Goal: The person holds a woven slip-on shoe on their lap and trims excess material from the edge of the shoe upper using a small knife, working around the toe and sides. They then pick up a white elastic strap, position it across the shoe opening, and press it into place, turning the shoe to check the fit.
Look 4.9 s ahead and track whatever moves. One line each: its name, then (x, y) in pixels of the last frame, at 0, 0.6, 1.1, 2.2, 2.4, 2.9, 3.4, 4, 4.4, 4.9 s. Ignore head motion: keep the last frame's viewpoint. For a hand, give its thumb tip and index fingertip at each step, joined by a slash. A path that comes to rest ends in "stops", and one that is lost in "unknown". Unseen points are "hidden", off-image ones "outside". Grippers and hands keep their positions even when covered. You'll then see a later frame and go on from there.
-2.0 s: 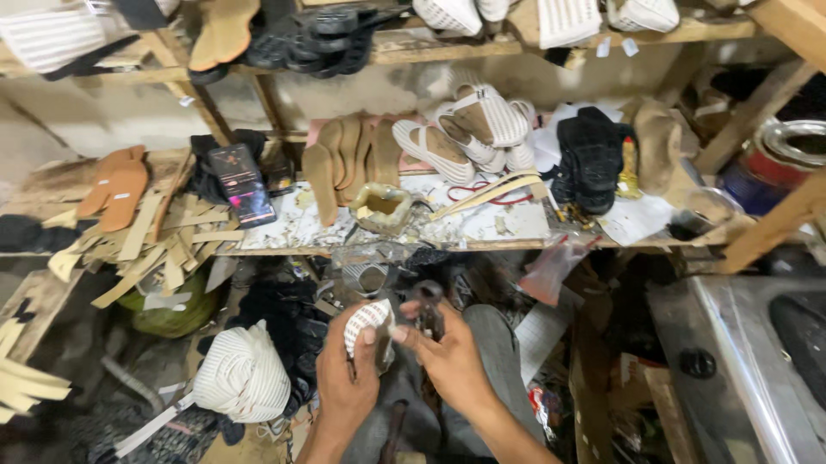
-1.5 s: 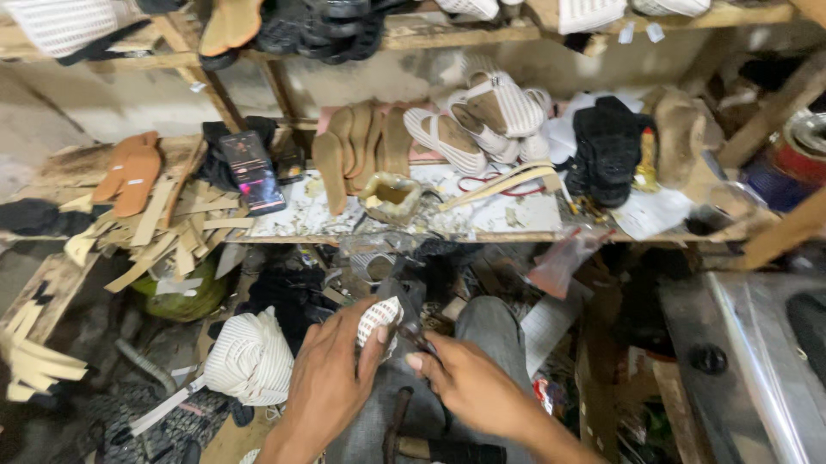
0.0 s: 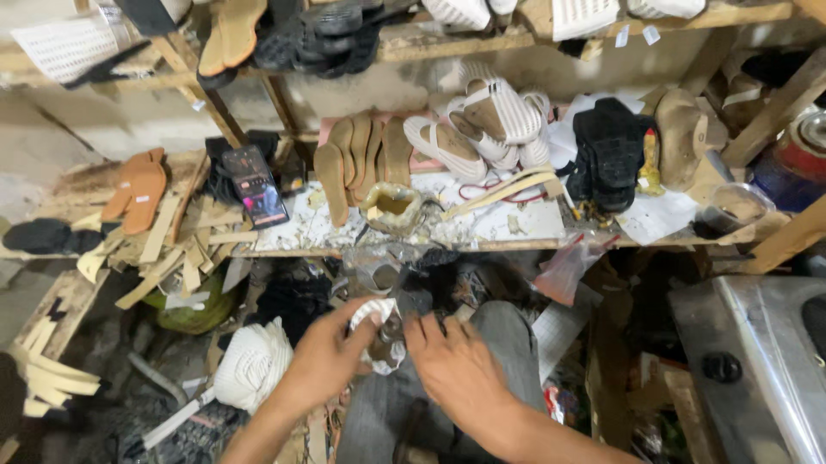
white woven slip-on shoe on a last: (378, 334) (378, 333) (384, 334) (395, 338) (387, 342) (376, 350) (397, 354) (404, 340) (407, 329) (417, 335)
dark metal pincers: (394, 330) (390, 325) (396, 331) (414, 334) (406, 345) (416, 321) (415, 392) (403, 394) (390, 392) (419, 389)
left hand: (377, 320)/(382, 303) (376, 306)/(388, 297) (380, 312)/(392, 294) (395, 323)/(406, 302) (393, 327)/(397, 317) (376, 344)/(378, 320) (393, 391)/(388, 353) (386, 383)/(382, 353) (378, 372)/(384, 346) (399, 379)/(391, 347)
right hand: (430, 363)/(416, 324) (419, 354)/(412, 327) (420, 360)/(417, 335) (421, 358)/(424, 348) (426, 375)/(425, 363) (404, 343)/(406, 336) (423, 412)/(442, 407) (417, 410)/(426, 407) (403, 400)/(409, 389) (414, 399)/(418, 407)

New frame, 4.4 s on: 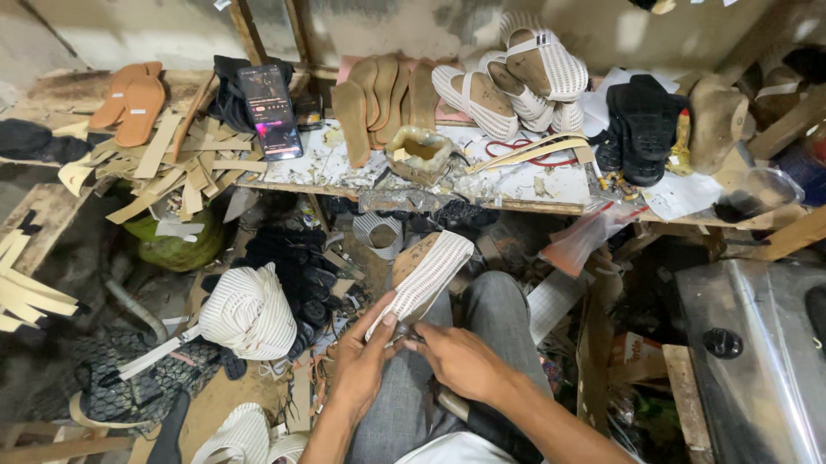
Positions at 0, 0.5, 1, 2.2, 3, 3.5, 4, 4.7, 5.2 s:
white woven slip-on shoe on a last: (421, 280) (433, 284) (428, 285) (387, 290) (462, 296) (458, 301) (455, 306) (455, 315) (459, 314)
dark metal pincers: (405, 335) (431, 337) (418, 335) (491, 146) (497, 151) stops
hammer with black grip: (462, 410) (462, 410) (462, 410) (462, 410) (462, 410) (444, 392) (637, 278) (535, 275) (533, 272)
left hand: (388, 318)/(394, 295) (411, 326)/(404, 294) (397, 320)/(396, 294) (363, 256)/(328, 224) (469, 240)/(472, 230) (466, 228)/(481, 242) (457, 226)/(454, 240) (448, 244)/(447, 254) (440, 242)/(458, 254)
right hand: (415, 346)/(419, 337) (423, 348)/(424, 357) (422, 356)/(428, 350) (491, 163)/(499, 140) (495, 268)/(495, 256) (434, 402)/(429, 377) (622, 313)/(591, 310) (513, 286)/(490, 298) (512, 285)/(503, 319)

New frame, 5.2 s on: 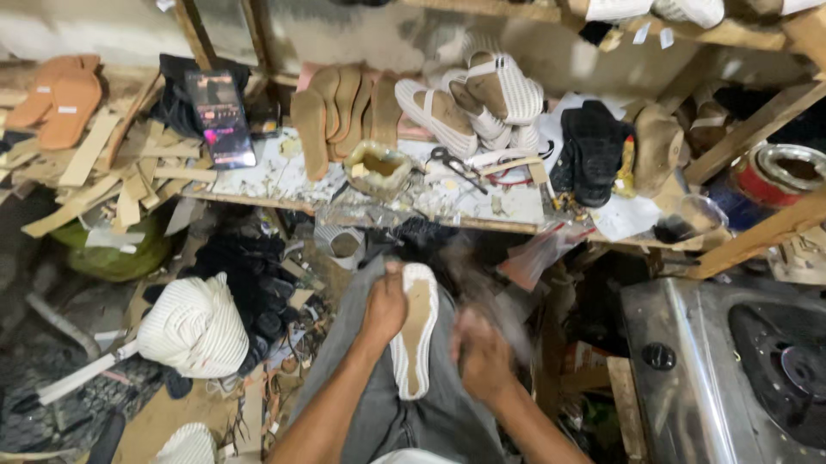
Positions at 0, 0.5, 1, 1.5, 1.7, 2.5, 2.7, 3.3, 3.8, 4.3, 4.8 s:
white woven slip-on shoe on a last: (414, 331) (419, 327) (416, 335) (413, 336) (411, 334) (404, 339) (401, 339) (373, 333) (408, 331) stops
hammer with black grip: (475, 309) (488, 310) (460, 305) (432, 348) (422, 364) (485, 340) (463, 399) (354, 418) (358, 415) stops
left hand: (397, 259)/(415, 270) (396, 237)/(448, 271) (382, 251)/(437, 271) (375, 245)/(438, 265) (376, 248)/(436, 269) (392, 268)/(394, 277) (385, 269)/(386, 274) (336, 274)/(349, 269) (326, 253)/(369, 251) (360, 289)/(392, 290) (369, 281)/(403, 284)
right hand: (464, 306)/(456, 338) (462, 312)/(452, 310) (458, 322)/(454, 342) (443, 377)/(439, 350) (437, 379)/(443, 367) (497, 318)/(465, 336) (480, 354)/(456, 363) (376, 432)/(384, 423) (435, 370)/(460, 314) (395, 393)/(437, 297) (396, 394)/(419, 305)

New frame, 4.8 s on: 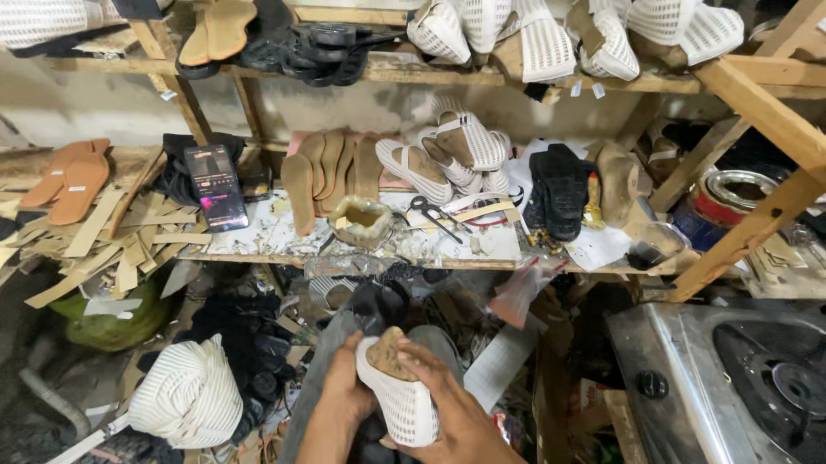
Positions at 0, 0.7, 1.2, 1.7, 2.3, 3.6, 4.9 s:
white woven slip-on shoe on a last: (396, 384) (407, 359) (434, 364) (343, 348) (325, 340) (313, 337) (385, 335)
dark metal pincers: (435, 218) (435, 218) (435, 218) (435, 218) (443, 201) (419, 230) (433, 227)
left hand: (361, 330)/(394, 332) (349, 282)/(377, 281) (403, 285)/(418, 258) (319, 275)/(352, 282) (316, 271)/(338, 284) (299, 312)/(301, 300) (359, 378)/(343, 336)
right hand: (385, 441)/(402, 348) (435, 410)/(441, 371) (468, 386)/(420, 384) (437, 249)/(439, 236) (425, 214)/(443, 218) (421, 256)/(430, 235) (451, 276)/(451, 256)

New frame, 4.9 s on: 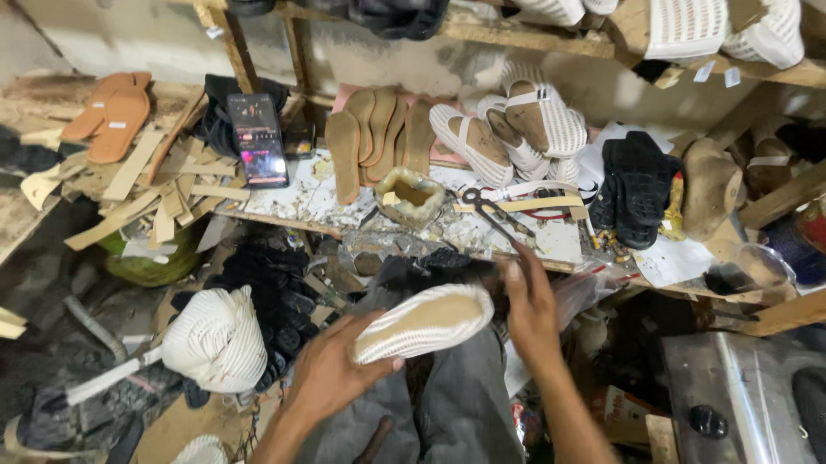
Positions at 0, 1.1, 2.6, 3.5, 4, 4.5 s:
white woven slip-on shoe on a last: (423, 324) (377, 320) (419, 335) (423, 341) (419, 341) (442, 325)
left hand: (392, 366)/(379, 317) (369, 348)/(340, 317) (400, 366)/(380, 327) (399, 373)/(381, 335) (394, 374)/(380, 332) (423, 369)/(388, 324)
right hand: (504, 272)/(506, 247) (423, 307)/(411, 287) (431, 205)/(425, 214) (421, 370)/(405, 339) (417, 379)/(394, 347) (464, 388)/(446, 344)

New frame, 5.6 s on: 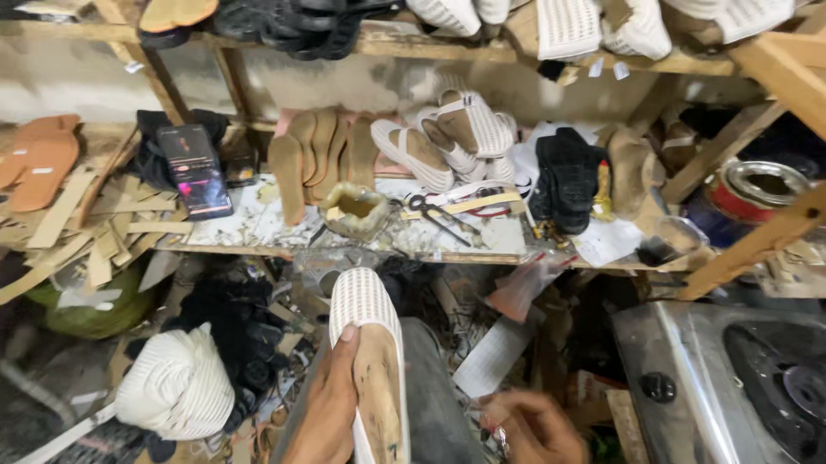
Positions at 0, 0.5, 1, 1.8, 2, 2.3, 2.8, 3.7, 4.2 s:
white woven slip-on shoe on a last: (370, 367) (395, 407) (366, 395) (439, 315) (393, 348) (356, 360) (354, 373) (378, 437) (387, 459)
white elastic strap with tan backing: (480, 201) (461, 204) (490, 169) (507, 262) (470, 329) (451, 304) (428, 324) (473, 303) (350, 456)
left hand: (345, 327)/(364, 330) (359, 363)/(403, 361) (346, 362)/(378, 351) (423, 247)/(467, 264) (378, 307)/(404, 292) (335, 338)/(358, 300) (336, 354)/(355, 318) (358, 430)/(349, 401) outside/(355, 423)
right hand: (491, 404)/(500, 385) (480, 215)/(466, 186) (494, 171)/(487, 157) (530, 252)/(516, 284) (630, 259)/(601, 269) (438, 356)/(425, 340) (417, 392)/(401, 383) (474, 294)/(458, 294) outside/(398, 463)

